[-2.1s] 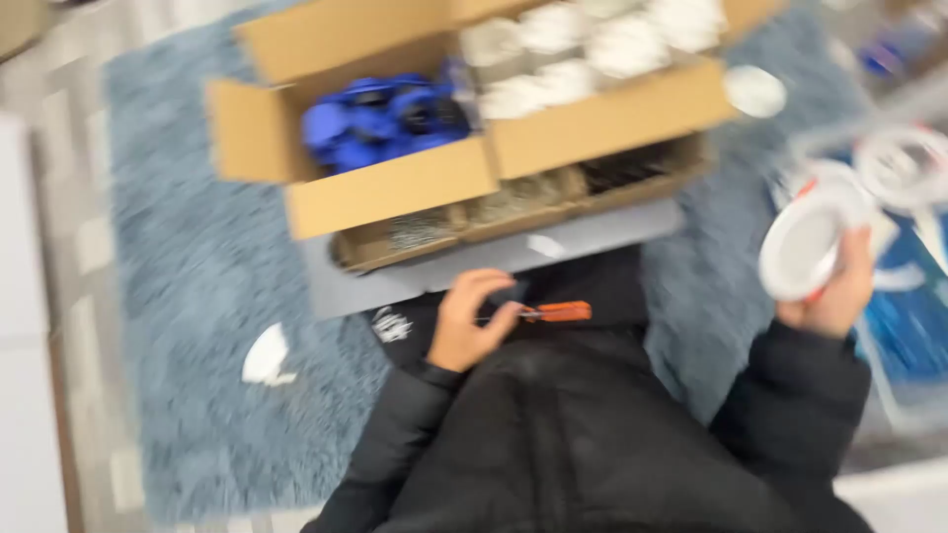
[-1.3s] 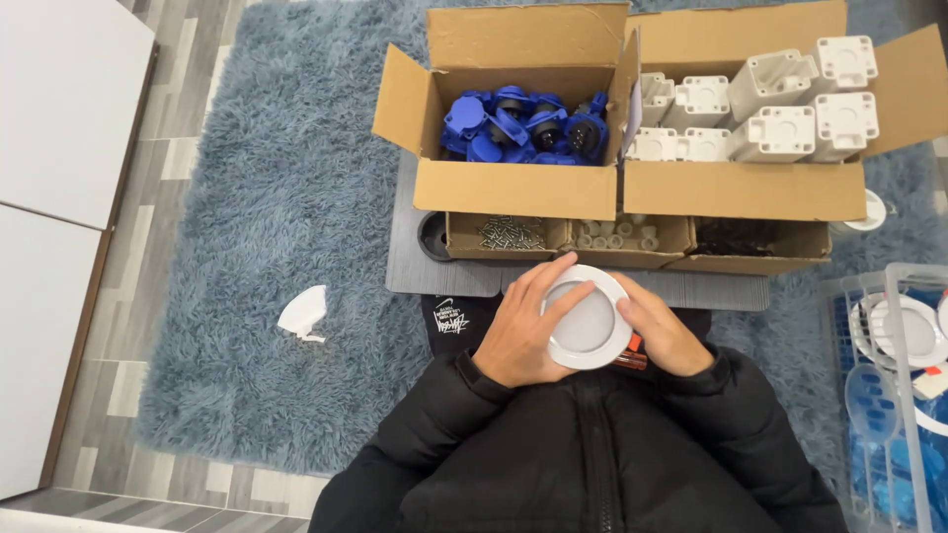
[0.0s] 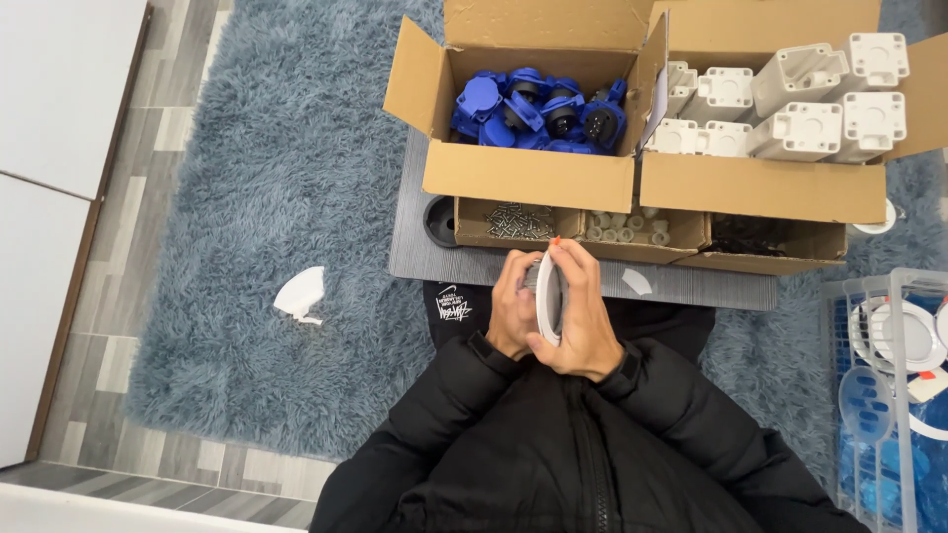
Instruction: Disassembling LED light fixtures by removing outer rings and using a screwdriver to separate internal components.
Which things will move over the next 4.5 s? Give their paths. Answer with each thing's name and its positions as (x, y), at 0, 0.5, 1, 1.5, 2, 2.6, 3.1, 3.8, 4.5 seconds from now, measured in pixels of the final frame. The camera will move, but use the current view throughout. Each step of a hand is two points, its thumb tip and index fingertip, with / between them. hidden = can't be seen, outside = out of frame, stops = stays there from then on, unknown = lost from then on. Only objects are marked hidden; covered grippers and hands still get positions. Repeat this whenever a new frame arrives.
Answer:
white plastic trim ring: (547, 298) (570, 288) (600, 308) (576, 303) (426, 289) (394, 228) (421, 232) stops
gray LED housing with orange clips: (536, 293) (542, 294) (538, 318) (479, 302) (344, 311) (354, 308) (375, 301) (471, 302) (526, 294)
frosted white diffuser disc: hidden hidden (550, 322) (495, 304) (357, 302) (371, 301) (392, 294) (504, 299) (647, 224)
left hand: (522, 291)/(545, 259) (551, 296)/(556, 267) (545, 325)/(545, 284) (491, 308)/(480, 268) (352, 308)/(321, 281) (363, 307)/(334, 281) (386, 300)/(359, 272) (493, 305)/(474, 273) (516, 300)/(490, 237)
right hand: (523, 343)/(554, 247) (544, 321)/(574, 244) (619, 354)/(595, 259) (564, 343)/(558, 282) (417, 328)/(396, 285) (373, 256)/(369, 211) (393, 264)/(392, 218) (528, 290)/(523, 273) (535, 323)/(543, 282)

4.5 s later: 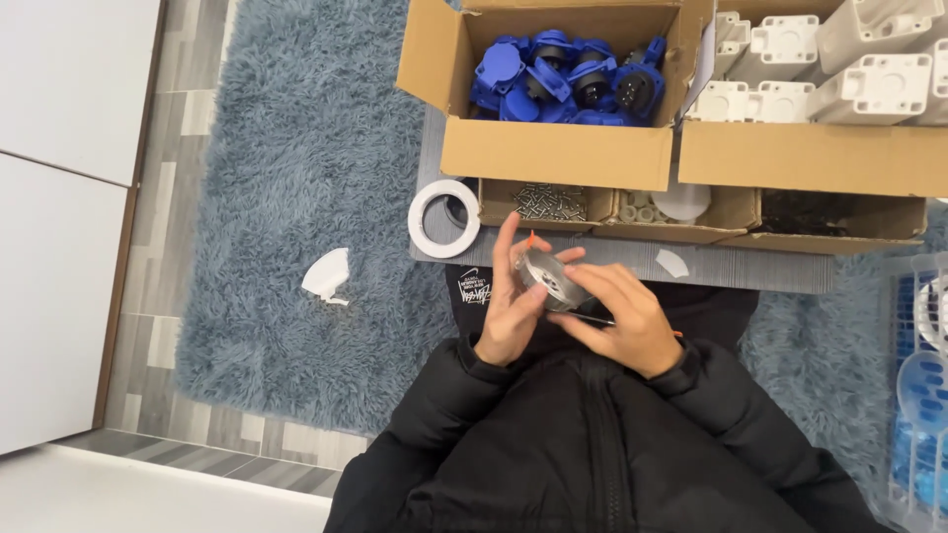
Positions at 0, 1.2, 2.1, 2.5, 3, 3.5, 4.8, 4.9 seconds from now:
gray LED housing with orange clips: (548, 280) (571, 276) (526, 271) (516, 274) (511, 276) (512, 279) (505, 258) (507, 257)
orange-handled screwdriver: (607, 321) (607, 321) (609, 324) (623, 333) (639, 325) (613, 308) stops
left hand: (538, 286)/(511, 218) (560, 288)/(537, 241) (505, 270)/(528, 226) (482, 264)/(527, 225) (488, 265)/(529, 232) (491, 272)/(531, 234) (482, 252)/(520, 217) (483, 248)/(523, 215)
right hand: (558, 309)/(567, 267) (582, 292)/(604, 266) (614, 337)/(606, 318) (650, 353)/(631, 327) (692, 348)/(697, 325) (661, 327)/(666, 318) (665, 320)/(670, 309) (657, 320)/(666, 312)

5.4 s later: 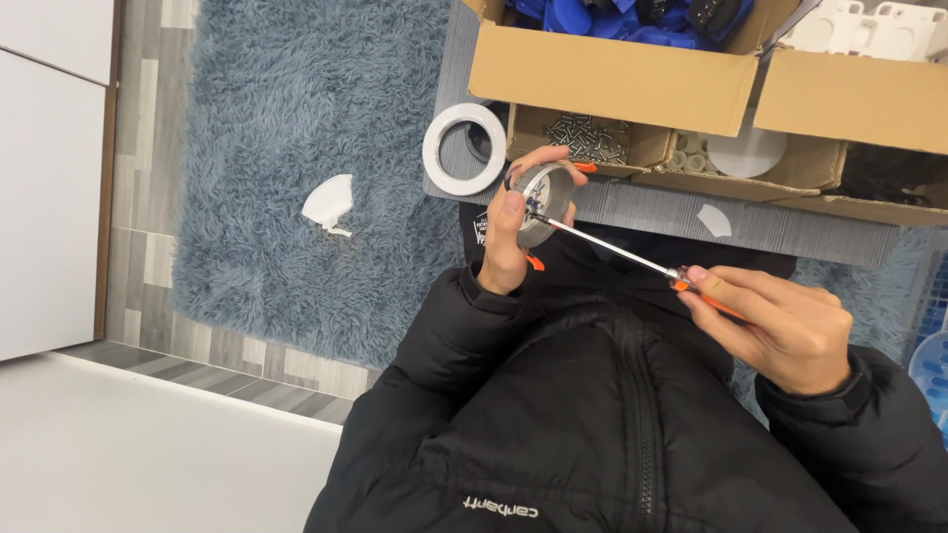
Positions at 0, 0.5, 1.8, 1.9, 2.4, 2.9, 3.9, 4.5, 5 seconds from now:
gray LED housing with orange clips: (542, 204) (546, 195) (558, 204) (557, 204) (565, 203) (557, 204) (552, 224) (559, 181) (562, 181)
orange-handled screwdriver: (658, 268) (659, 269) (668, 259) (671, 260) (685, 264) (680, 269) (736, 268) (699, 275) (700, 268)
left hand: (518, 194)/(564, 156) (542, 190)/(575, 156) (536, 188)/(582, 157) (537, 187)/(583, 157) (562, 188)/(594, 163) (564, 200)/(591, 166) (551, 218)/(551, 169) (544, 195)/(540, 147) (558, 205)/(552, 153)
right hand: (686, 286)/(698, 282) (682, 292)/(694, 285) (693, 279)/(709, 278) (695, 280)/(709, 276) (709, 278)/(714, 273) (697, 291)/(715, 284) (764, 310)/(783, 273) (732, 313)/(756, 296) (730, 305)/(746, 295)

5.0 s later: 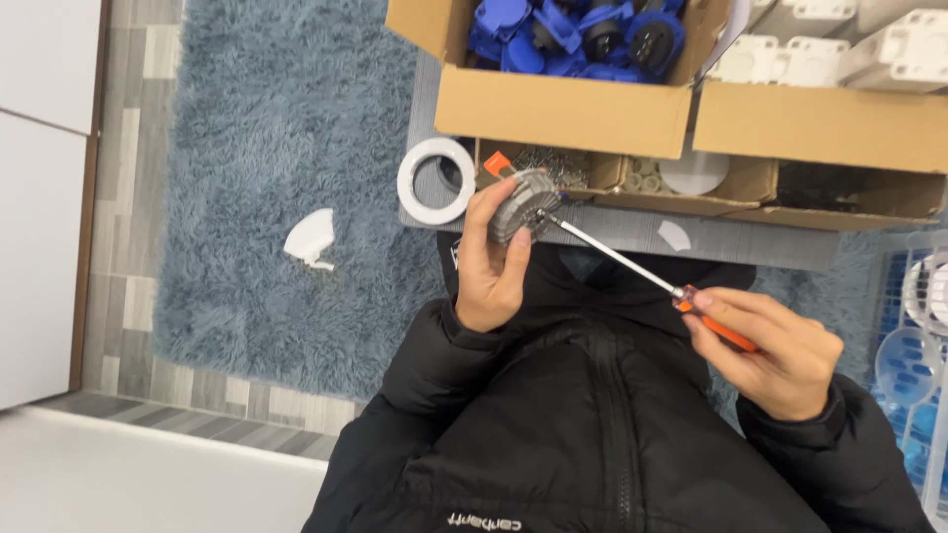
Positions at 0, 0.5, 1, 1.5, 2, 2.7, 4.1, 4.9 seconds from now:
gray LED housing with orange clips: (523, 207) (529, 205) (529, 202) (525, 199) (501, 195) (508, 194) stops
orange-handled screwdriver: (659, 281) (672, 283) (667, 281) (658, 275) (659, 277) (639, 276) (636, 281) (645, 285)
left hand: (521, 230)/(511, 183) (530, 226)/(525, 188) (527, 226)/(527, 191) (524, 222)/(531, 190) (501, 216)/(493, 180) (508, 217)/(493, 177) (510, 221)/(510, 192) (512, 214)/(505, 178)
right hand: (689, 315)/(702, 304) (696, 302)/(694, 301) (680, 305)/(692, 307) (673, 309)/(688, 301) (682, 300)/(697, 300) (665, 299)/(676, 298) (654, 304)/(667, 295) (658, 288)/(653, 286)

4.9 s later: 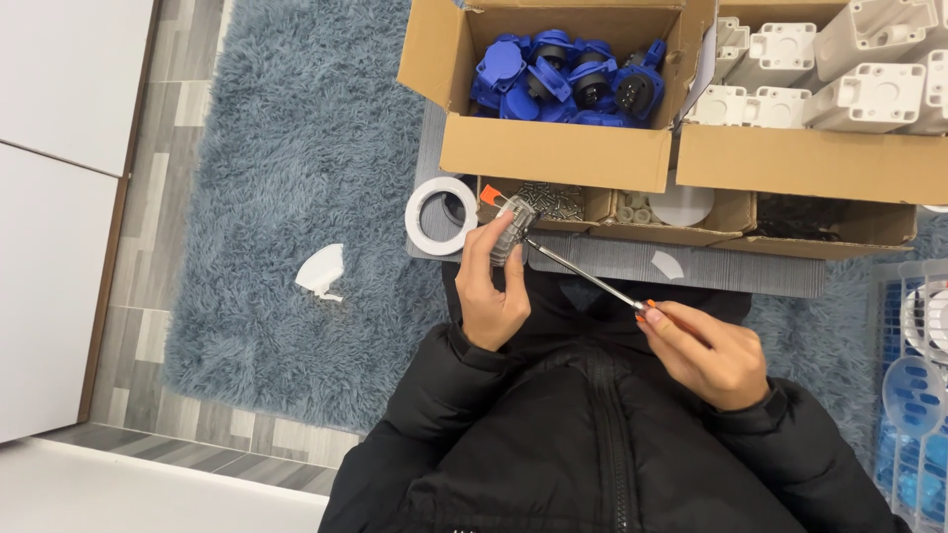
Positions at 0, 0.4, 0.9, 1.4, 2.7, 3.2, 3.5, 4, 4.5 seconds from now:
gray LED housing with orange clips: (511, 230) (509, 230) (513, 248) (562, 286) (567, 285) (566, 284) (568, 287) (587, 276) (588, 237)
orange-handled screwdriver: (622, 298) (623, 302) (606, 331) (588, 337) stops
left hand: (511, 244)/(505, 211) (510, 242)/(508, 212) (518, 256)/(482, 208) (553, 285)/(550, 227) (563, 295)/(532, 250) (560, 289)/(542, 285) (562, 300)/(532, 266) (573, 293)/(543, 294) (586, 254)/(550, 179)
right hand: (651, 313)/(646, 311) (640, 322)/(643, 315) (629, 340)/(625, 318) (595, 348)/(599, 284) (590, 297)/(589, 298) (584, 302)/(588, 331) (588, 300)/(588, 303) (598, 295)/(609, 291) (613, 288)/(633, 245)

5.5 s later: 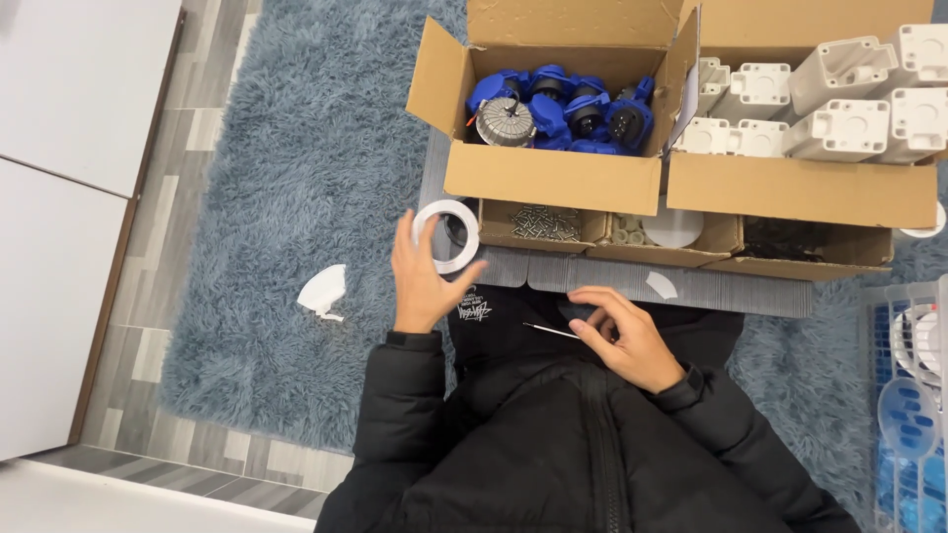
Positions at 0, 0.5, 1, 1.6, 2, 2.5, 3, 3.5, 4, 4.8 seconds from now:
white plastic trim ring: (446, 235) (442, 235) (466, 269) (619, 293) (617, 289) (602, 290) (605, 305) (601, 304) (750, 179) (717, 72)
left hand: (488, 267)/(436, 216) (452, 259)/(445, 258) (458, 304)/(445, 279) (566, 317)/(563, 257) (566, 324)/(577, 287) (563, 303)/(567, 279) (562, 300)/(573, 301) (560, 303)/(568, 290) (580, 320)/(589, 298) (591, 335)/(597, 324)
right hand: (575, 324)/(571, 300) (577, 325)/(572, 308) (607, 311)/(587, 296) (650, 287)/(655, 253) (651, 290)/(666, 268) (638, 298)/(643, 286) (634, 303)/(641, 289) (632, 305)/(634, 298) (771, 219)/(820, 183) (728, 120)/(745, 112)

